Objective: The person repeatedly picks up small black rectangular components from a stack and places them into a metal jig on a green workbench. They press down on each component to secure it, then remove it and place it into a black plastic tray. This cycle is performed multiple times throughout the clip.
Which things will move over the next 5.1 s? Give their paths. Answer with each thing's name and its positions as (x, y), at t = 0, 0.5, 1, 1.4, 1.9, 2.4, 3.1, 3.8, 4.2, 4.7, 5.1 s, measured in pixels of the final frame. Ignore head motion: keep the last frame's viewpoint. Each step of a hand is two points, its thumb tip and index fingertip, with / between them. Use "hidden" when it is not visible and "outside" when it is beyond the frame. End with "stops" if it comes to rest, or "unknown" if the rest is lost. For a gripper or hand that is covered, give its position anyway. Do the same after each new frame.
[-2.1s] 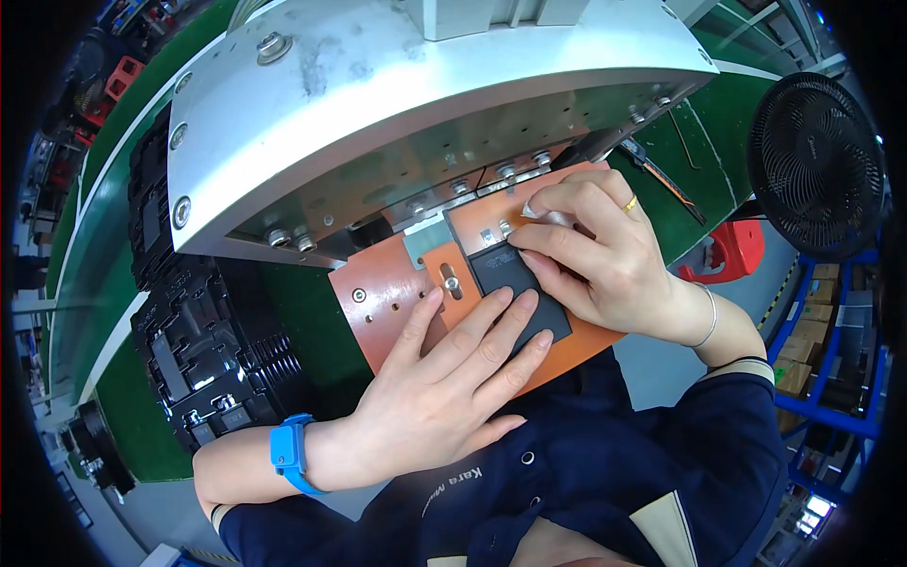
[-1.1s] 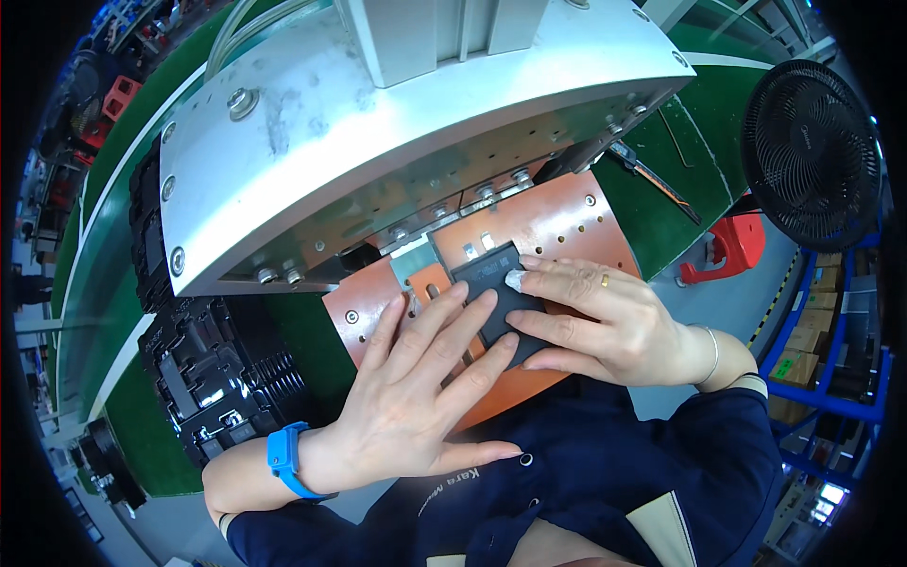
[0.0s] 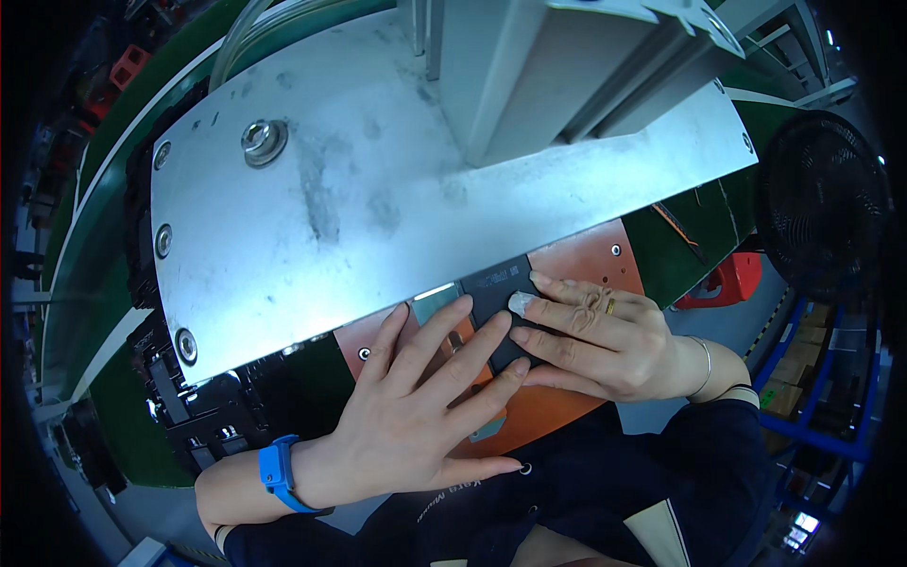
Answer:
black rectangular battery cell: (505, 309) (502, 308) (513, 309) (525, 344) (163, 348) (168, 385) stops
black rectangular battery cell: hidden hidden hidden hidden (251, 474) (251, 474) (303, 480) (415, 477) (530, 347) (521, 349) (521, 348)
black rectangular battery cell: hidden hidden hidden hidden (216, 476) (217, 473) (207, 455) (212, 335) (210, 349) (208, 370) (208, 370)
left hand: (510, 469)/(513, 377) (506, 461)/(510, 375) (500, 443)/(516, 366) (498, 401)/(477, 376) (174, 371)/(155, 339) (211, 450)/(197, 463) (221, 454)/(206, 475) (208, 326)/(206, 359) (369, 407)/(331, 417) (516, 464)/(543, 381) (513, 465)/(541, 384)
right hand: (530, 372)/(529, 330) (528, 367)/(531, 329) (596, 332)/(563, 262) (559, 357)/(583, 325) (562, 361)/(565, 343) (513, 420)/(508, 409) (250, 440)/(248, 432) (463, 412)/(409, 426) (577, 340)/(551, 325) (531, 311)/(510, 284) (532, 318)/(501, 301)

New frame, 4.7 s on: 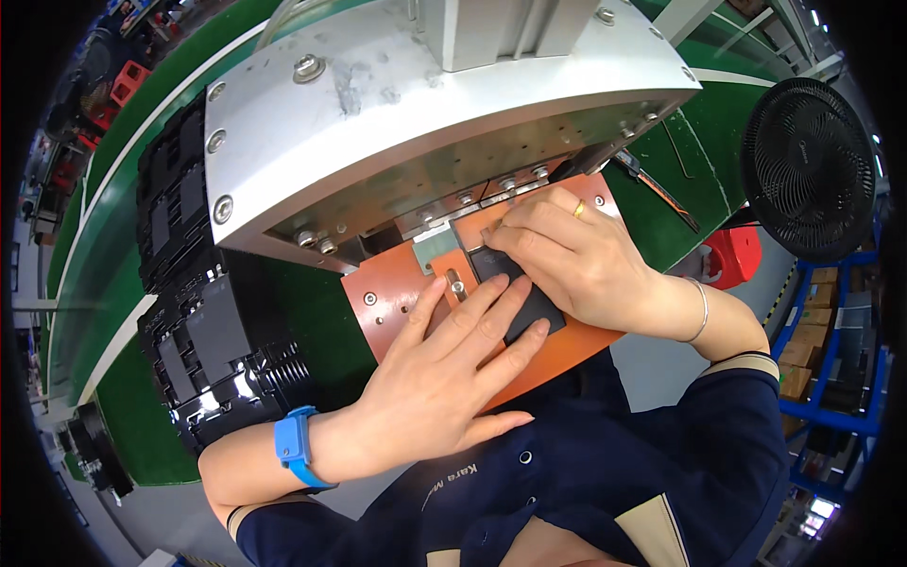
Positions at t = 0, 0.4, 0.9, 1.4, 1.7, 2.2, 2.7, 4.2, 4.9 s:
black rectangular battery cell: (516, 292) (517, 293) (513, 289) (497, 264) (499, 263) (498, 264) (498, 266) (196, 438) hidden
black rectangular battery cell: (217, 326) (217, 326) (217, 326) (217, 326) (217, 326) (217, 326) (217, 326) (217, 326) (347, 316)
left hand: (521, 422)/(541, 329) (519, 423)/(540, 333) (516, 427)/(521, 329) (517, 432)/(517, 314) (518, 427)/(520, 313) unknown
right hand: (525, 264)/(502, 234) (526, 269)/(494, 248) (551, 338)/(537, 291) (529, 321)/(526, 277) (528, 319)/(527, 275) (527, 318)/(524, 275) (525, 318)/(525, 277) (317, 344)/(261, 344) (238, 330)/(236, 318)

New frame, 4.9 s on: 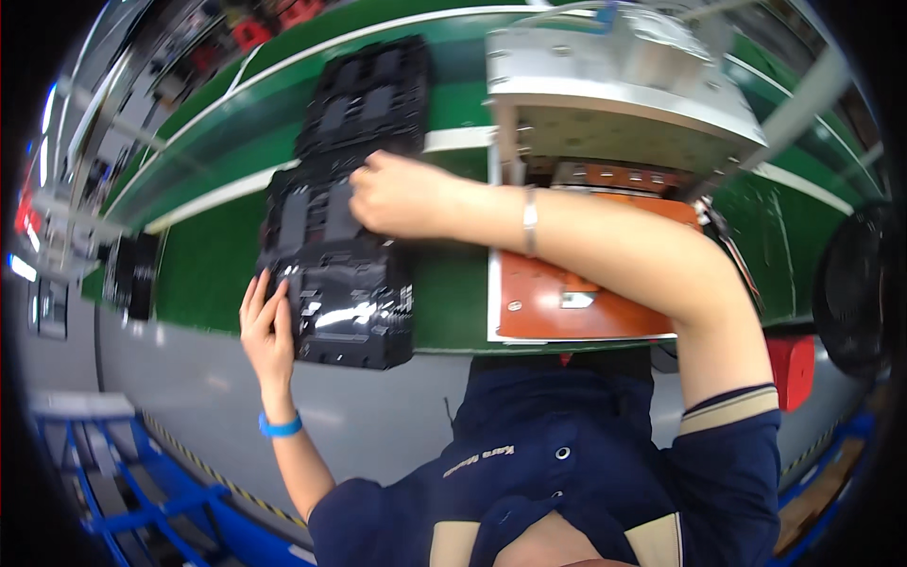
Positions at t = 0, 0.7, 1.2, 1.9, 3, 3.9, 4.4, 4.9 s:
black rectangular battery cell: (494, 226) (620, 268) (618, 271) (618, 271) (611, 244) (617, 233) (627, 232) (451, 254)
left hand: (283, 299)/(283, 280) (456, 277)/(486, 227) (566, 382)/(608, 308) (562, 383)/(603, 313) (568, 368)/(596, 298) (566, 356)/(598, 289) (583, 291)/(604, 250) (437, 282)/(434, 271)
right hand: (380, 213)/(384, 203) (658, 297)/(641, 276) (628, 250)/(624, 231) (623, 259)/(610, 228) (618, 297)/(627, 262) (650, 289)/(640, 228) (641, 251)/(651, 226) (622, 325)/(640, 292)

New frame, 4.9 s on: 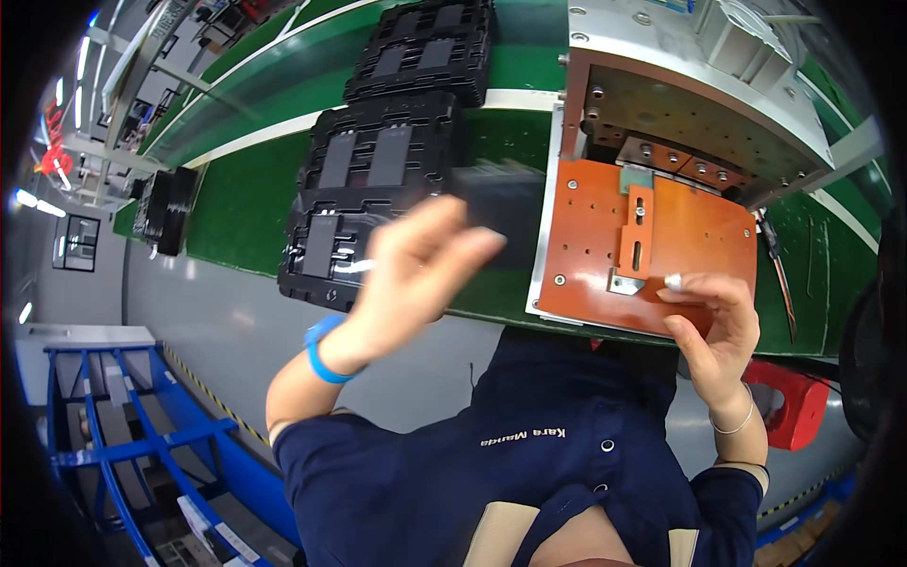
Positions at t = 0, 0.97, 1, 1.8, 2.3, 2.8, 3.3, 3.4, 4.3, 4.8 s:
black rectangular battery cell: (337, 160) (325, 151) (322, 150) (380, 57) (382, 66) (389, 59) stops
black rectangular battery cell: (320, 245) (305, 237) (302, 236) hidden hidden hidden hidden hidden hidden hidden
black rectangular battery cell: (496, 213) (358, 240) (355, 241) hidden hidden hidden hidden hidden hidden hidden
black plastic tray: (363, 203) (352, 194) (349, 194) (415, 42) stops
left hand: (477, 241)/(474, 229) (281, 226)/(277, 235) (276, 225)/(275, 228) (355, 55)/(344, 54) (357, 60)/(350, 61) (334, 24)/outside outside outside (305, 244)/(297, 227) (297, 237)/(295, 223)
right hand: (663, 320)/(689, 288) (656, 323)/(658, 315) (655, 323)/(658, 316) (652, 317)/(655, 308) (651, 311)/(655, 307) (654, 309)/(658, 303) (669, 305)/(671, 300) (677, 305)/(680, 301) (767, 323)/(775, 306) (763, 337)/(774, 306)

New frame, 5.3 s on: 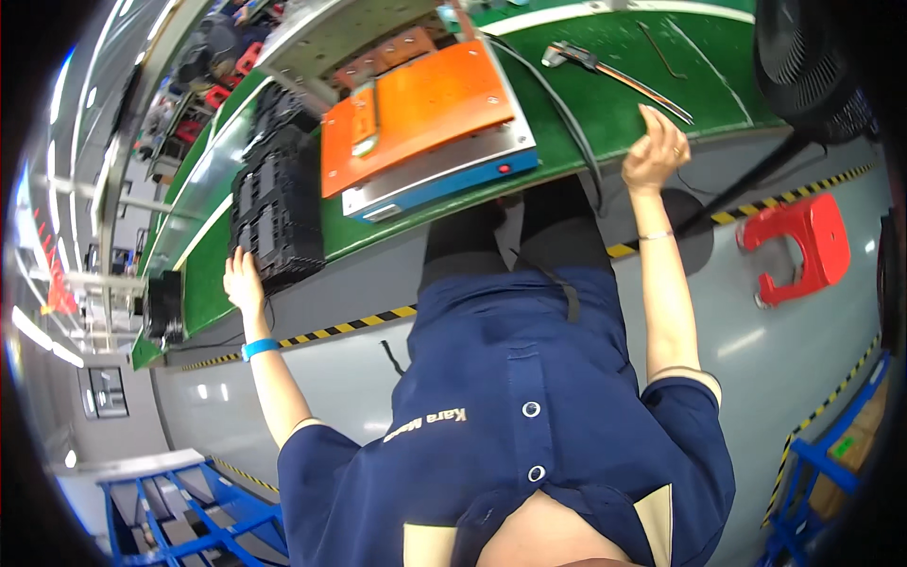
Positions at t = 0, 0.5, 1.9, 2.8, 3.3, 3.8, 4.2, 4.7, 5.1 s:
black rectangular battery cell: (266, 180) (266, 180) hidden (410, 113) (407, 119) (400, 110) (400, 111) (414, 121) (409, 122)
black rectangular battery cell: (247, 198) (247, 198) (248, 187) (266, 178) (279, 172) stops
left hand: (249, 261)/(245, 251) (266, 250)/(253, 245) (257, 191)/(256, 211) (291, 153)/(275, 138) (396, 227)/(425, 153) unknown
right hand: (643, 133)/(641, 105) (653, 141)/(652, 114) (284, 188)/(284, 184) (458, 132)/(434, 116) (430, 110)/(415, 94) (434, 106)/(415, 86) (428, 116)/(405, 99) (426, 165)/(421, 122) (426, 116)/(408, 102)

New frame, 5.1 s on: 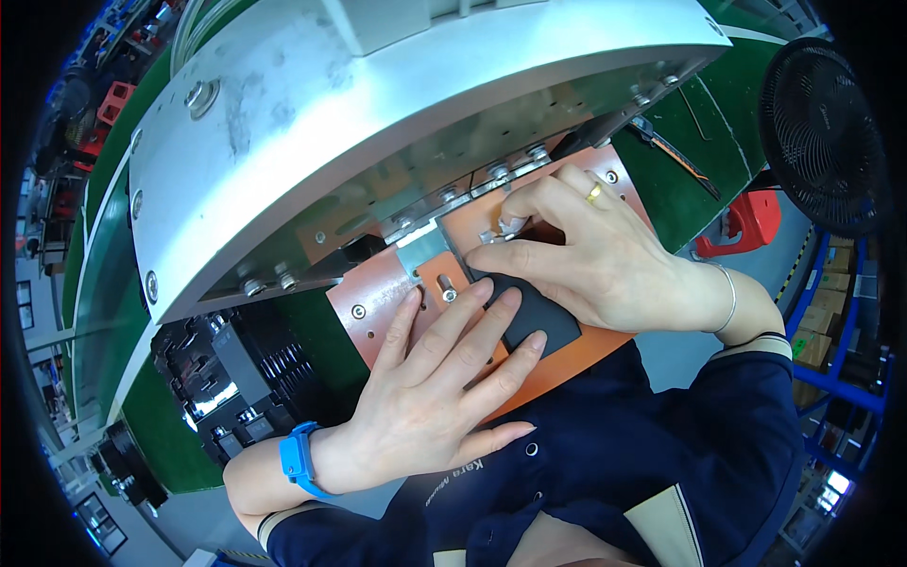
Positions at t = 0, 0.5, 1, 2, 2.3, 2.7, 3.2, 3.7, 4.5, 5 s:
black rectangular battery cell: (524, 305) (519, 292) (502, 252) (497, 250) (498, 253) (503, 252) (507, 256) (346, 369) (321, 430) (331, 437)
left hand: (525, 434)/(531, 347) (523, 434)/(523, 346) (521, 411)/(502, 303) (518, 410)/(516, 314) (518, 409)/(517, 313) (511, 398)/(507, 309) (495, 377)/(499, 316) (343, 378)/(346, 336) (317, 425)/(316, 386) (324, 431)/(328, 410)
right hand: (529, 275)/(499, 254) (566, 326)/(545, 280) (546, 317)/(534, 270) (526, 314)/(530, 265) (528, 314)/(531, 266) (550, 359)/(518, 282) (541, 252)/(538, 199) (411, 370)/(371, 299) (276, 405)/(285, 389) (296, 406)/(300, 399)

